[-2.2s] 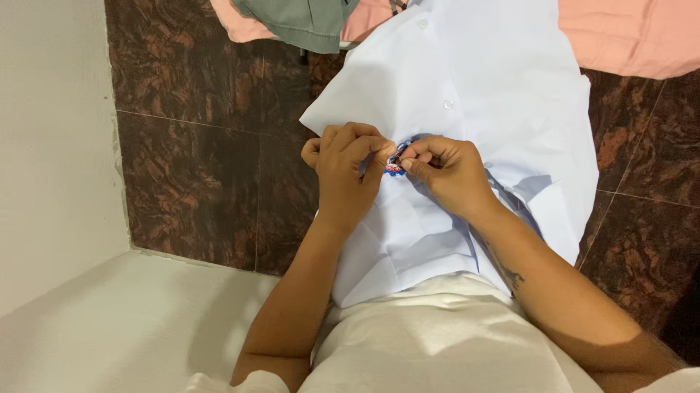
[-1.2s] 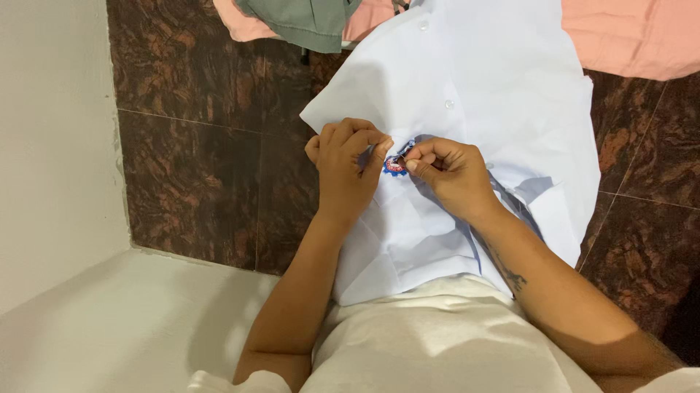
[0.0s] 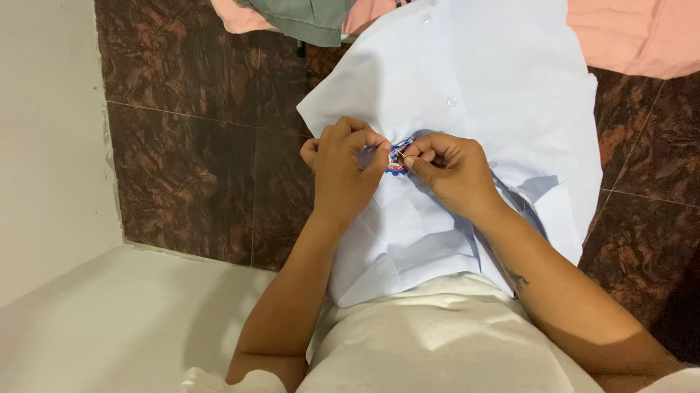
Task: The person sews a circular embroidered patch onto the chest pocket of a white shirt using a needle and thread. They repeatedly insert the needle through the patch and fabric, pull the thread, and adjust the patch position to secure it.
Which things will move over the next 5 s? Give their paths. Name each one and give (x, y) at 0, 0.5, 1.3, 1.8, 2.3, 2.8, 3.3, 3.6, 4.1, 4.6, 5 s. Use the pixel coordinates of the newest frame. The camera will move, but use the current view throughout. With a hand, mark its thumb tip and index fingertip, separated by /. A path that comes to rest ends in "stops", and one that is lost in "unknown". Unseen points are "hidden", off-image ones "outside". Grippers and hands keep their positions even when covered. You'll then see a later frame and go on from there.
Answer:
left hand: (388, 149)/(382, 149) (393, 138)/(381, 125) (382, 132)/(376, 135) (388, 152)/(376, 153) (397, 177)/(377, 152) (379, 137)/(372, 137) (384, 130)/(373, 130) (381, 126)/(372, 128) (385, 136)/(379, 139) stops

